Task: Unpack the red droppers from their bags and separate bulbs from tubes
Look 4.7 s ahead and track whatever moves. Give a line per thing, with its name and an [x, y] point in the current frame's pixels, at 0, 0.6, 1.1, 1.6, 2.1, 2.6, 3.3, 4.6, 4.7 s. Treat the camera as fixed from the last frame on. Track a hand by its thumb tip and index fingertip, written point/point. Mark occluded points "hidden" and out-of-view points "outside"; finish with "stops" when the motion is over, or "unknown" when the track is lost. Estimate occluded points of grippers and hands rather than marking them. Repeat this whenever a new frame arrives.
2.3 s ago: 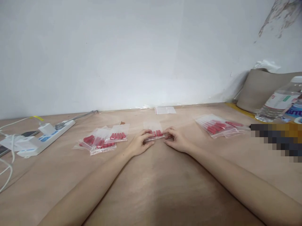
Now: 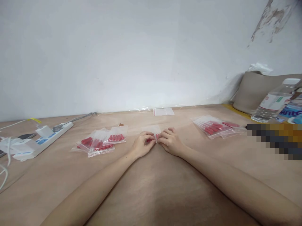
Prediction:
clear zip bag for droppers: [152, 134] [151, 134] [153, 140] [155, 143] [153, 143] [152, 143] [153, 143] [150, 142] [150, 142]
three red-bulb droppers: hidden hidden hidden hidden hidden [154, 140] [163, 138] [180, 127] [179, 128]
left hand: [156, 141]/[156, 141] [151, 138]/[152, 140] [150, 140]/[152, 135] [151, 145]/[153, 137] [150, 145]/[152, 137] [150, 145]/[152, 137] [150, 144]/[151, 139] [146, 142]/[148, 138] [146, 142]/[148, 138]
right hand: [159, 140]/[158, 143] [156, 143]/[155, 145] [164, 140]/[165, 143] [166, 139]/[161, 137] [162, 144]/[159, 141] [158, 142]/[157, 140] [163, 146]/[161, 141] [180, 135]/[177, 134] [179, 135]/[176, 133]

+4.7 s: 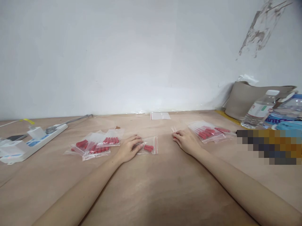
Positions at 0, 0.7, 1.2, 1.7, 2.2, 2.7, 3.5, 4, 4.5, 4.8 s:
pair of red-bulb droppers: [146, 148] [146, 148] [146, 148] [146, 148] [149, 146] [161, 140] [167, 132] [169, 133] stops
left hand: [142, 145]/[144, 142] [143, 145]/[145, 142] [143, 146]/[145, 142] [142, 146]/[145, 142] [143, 148]/[146, 142] [142, 148]/[145, 139] [152, 161]/[155, 146] [152, 152]/[155, 142] [153, 158]/[153, 141] [150, 149]/[149, 137]
right hand: [175, 139]/[172, 137] [171, 138]/[172, 136] [173, 139]/[173, 138] [159, 145]/[157, 146] [151, 150]/[149, 149] [165, 142]/[165, 138] [167, 136]/[167, 136] [167, 136]/[169, 138] [159, 149]/[156, 141] [159, 156]/[154, 151]

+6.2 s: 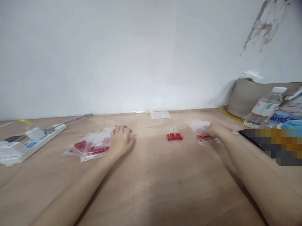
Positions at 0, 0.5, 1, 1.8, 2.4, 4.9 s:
clear zip bag for droppers: [203, 132] [178, 131] [147, 153] stops
left hand: [133, 136]/[131, 132] [139, 134]/[137, 130] [139, 146]/[135, 134] [153, 148]/[158, 145] [153, 149]/[158, 150] [146, 163]/[146, 144]
right hand: [200, 135]/[209, 129] [178, 130]/[179, 124] [161, 141]/[163, 141] [156, 152]/[160, 157] [164, 152]/[160, 151] [152, 154]/[151, 151]

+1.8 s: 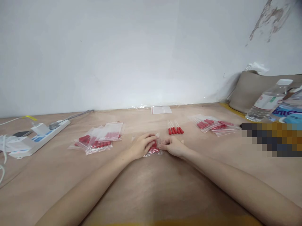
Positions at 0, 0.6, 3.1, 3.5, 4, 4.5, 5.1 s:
pair of red-bulb droppers: hidden hidden [151, 145] [162, 139] [190, 120] [183, 127] [183, 126]
left hand: [155, 142]/[160, 138] [155, 143]/[159, 144] [148, 156]/[148, 138] [148, 155]/[149, 138] [148, 155]/[149, 140] [147, 156]/[149, 141] [146, 152]/[151, 142]
right hand: [157, 145]/[161, 150] [165, 145]/[161, 144] [154, 147]/[153, 144] [165, 141]/[163, 137] [192, 123]/[188, 120] [186, 131]/[180, 128] [171, 143]/[170, 145]

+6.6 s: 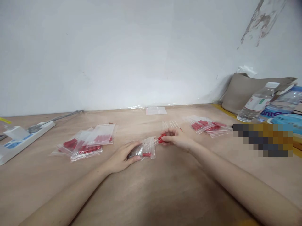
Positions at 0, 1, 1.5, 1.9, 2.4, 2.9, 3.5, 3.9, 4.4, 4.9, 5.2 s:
clear zip bag for droppers: [142, 149] [141, 149] [142, 149] [142, 148] [141, 150] [140, 147] [138, 148] [137, 148] [120, 138] [102, 132] [96, 134]
pair of red-bulb droppers: [159, 140] [183, 128] stops
single red-bulb dropper: [143, 154] [143, 154] [143, 154] [143, 154] [143, 156] [171, 125] [174, 131] stops
left hand: [140, 157]/[143, 142] [140, 157]/[144, 145] [139, 157]/[144, 145] [140, 158]/[144, 144] [141, 157]/[144, 144] [139, 154]/[142, 142] [136, 148]/[138, 142] [135, 148]/[136, 140] [116, 136]/[111, 131] [119, 139]/[120, 133] [125, 142]/[125, 135]
right hand: [161, 138]/[163, 135] [184, 131]/[182, 129] [180, 130]/[181, 127] [179, 130]/[178, 131] [150, 159]/[149, 155] [174, 125]/[175, 126] [168, 135]/[169, 133] [155, 160]/[147, 151] [196, 123]/[200, 120] [206, 124]/[210, 125] [204, 124]/[212, 125]

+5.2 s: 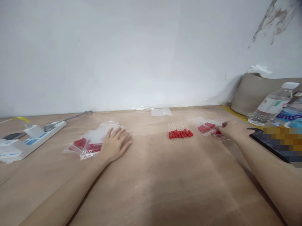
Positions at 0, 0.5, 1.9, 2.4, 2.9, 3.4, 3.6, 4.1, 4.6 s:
clear zip bag for droppers: [204, 126] [212, 116] [144, 159] [142, 159] [139, 157] [142, 157] [142, 157] [142, 158] [140, 157]
small bunch of red-bulb droppers: hidden hidden hidden hidden hidden [144, 152] [144, 152] [146, 154] [168, 135]
left hand: [131, 143]/[131, 136] [136, 146]/[138, 142] [154, 151]/[157, 152] [149, 149]/[153, 151] [144, 145]/[149, 146] [140, 162]/[143, 146] [140, 165]/[142, 147] [140, 166]/[142, 148] [136, 164]/[139, 148]
right hand: [213, 126]/[221, 128] [208, 116]/[214, 113] [152, 154]/[159, 143] [156, 153]/[151, 155] [159, 155]/[155, 157] [151, 153]/[149, 153] [149, 156]/[148, 154] [150, 155]/[148, 152] [174, 130]/[173, 128]

